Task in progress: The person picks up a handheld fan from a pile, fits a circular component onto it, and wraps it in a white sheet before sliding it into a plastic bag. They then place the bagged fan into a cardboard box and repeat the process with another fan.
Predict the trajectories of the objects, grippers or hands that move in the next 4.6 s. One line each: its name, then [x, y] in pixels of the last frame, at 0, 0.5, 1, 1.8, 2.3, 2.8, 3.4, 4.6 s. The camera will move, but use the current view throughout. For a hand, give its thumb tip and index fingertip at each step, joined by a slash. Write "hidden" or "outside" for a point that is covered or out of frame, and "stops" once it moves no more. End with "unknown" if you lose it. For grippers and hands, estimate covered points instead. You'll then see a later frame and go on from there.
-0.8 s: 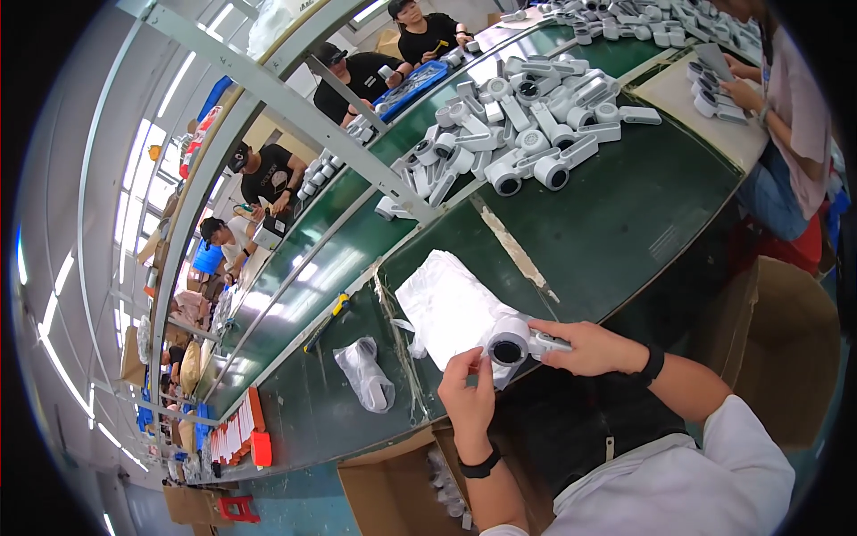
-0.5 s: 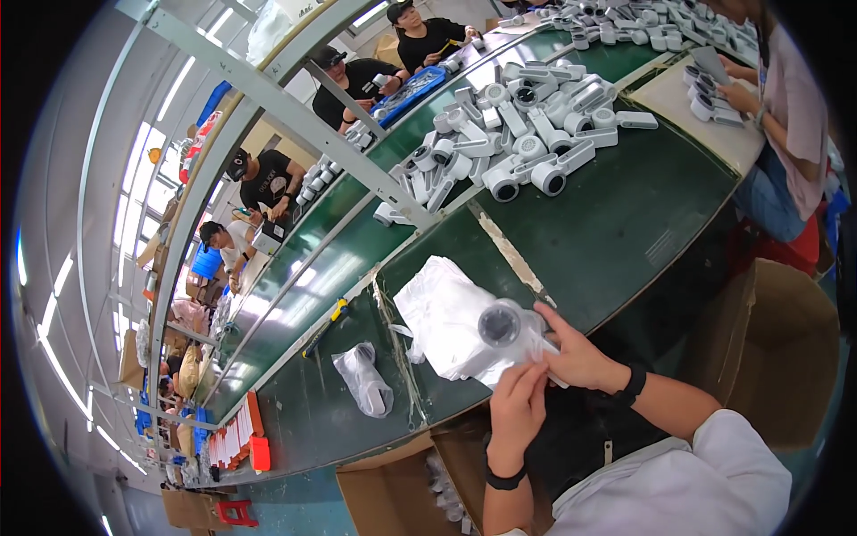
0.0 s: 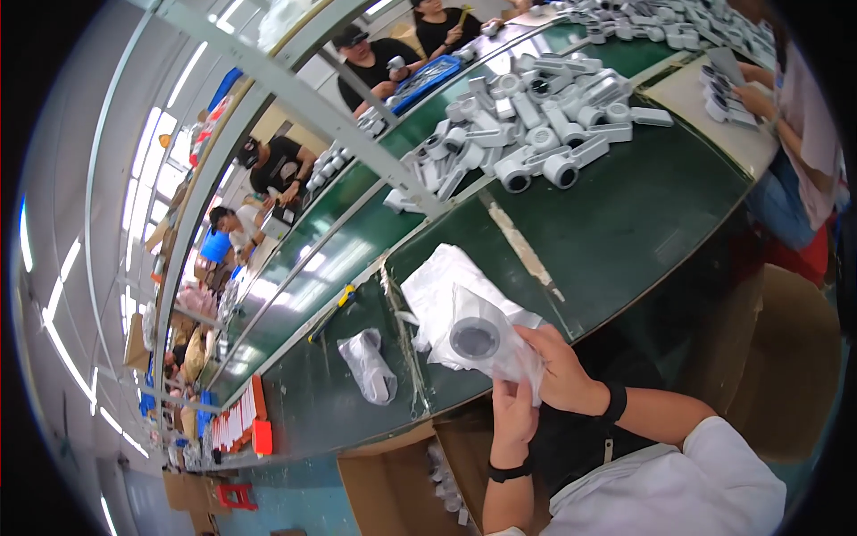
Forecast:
white handheld fan: [493, 347] [345, 402] [365, 368] stops
translucent white plastic bag: [487, 343] [349, 401] [366, 369] stops
white handheld fan: [574, 161] [574, 161] [574, 161] [581, 163] [569, 189] [576, 285] [549, 294] [528, 292]
left hand: [519, 373]/[508, 350] [374, 415]/[362, 412] [359, 393]/[349, 398] [467, 368]/[466, 367] [482, 368]/[478, 366] [502, 353]/[500, 349] [500, 345]/[498, 338] [464, 343]/[465, 338]
right hand: [521, 356]/[513, 327] [541, 347]/[536, 340] [548, 336]/[547, 331] [607, 174]/[600, 143] [598, 198]/[598, 179] [582, 316]/[579, 299] [539, 339]/[550, 313] [513, 334]/[523, 315]

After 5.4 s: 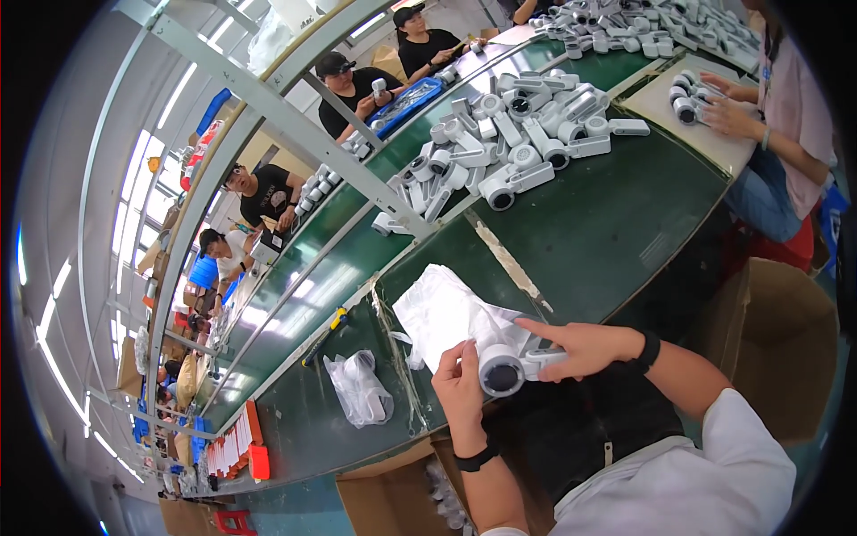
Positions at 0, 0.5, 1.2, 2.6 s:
white handheld fan: [516, 367] [499, 342] [468, 358] [345, 388]
translucent white plastic bag: [477, 334] [480, 341] [459, 356] [346, 389]
left hand: [468, 345]/[470, 340] [471, 348]/[470, 342] [488, 385]/[479, 365] [522, 378]/[511, 368]
right hand: [547, 376]/[523, 323] [515, 361]/[505, 329] [494, 375]/[487, 342] [562, 298]/[561, 292]

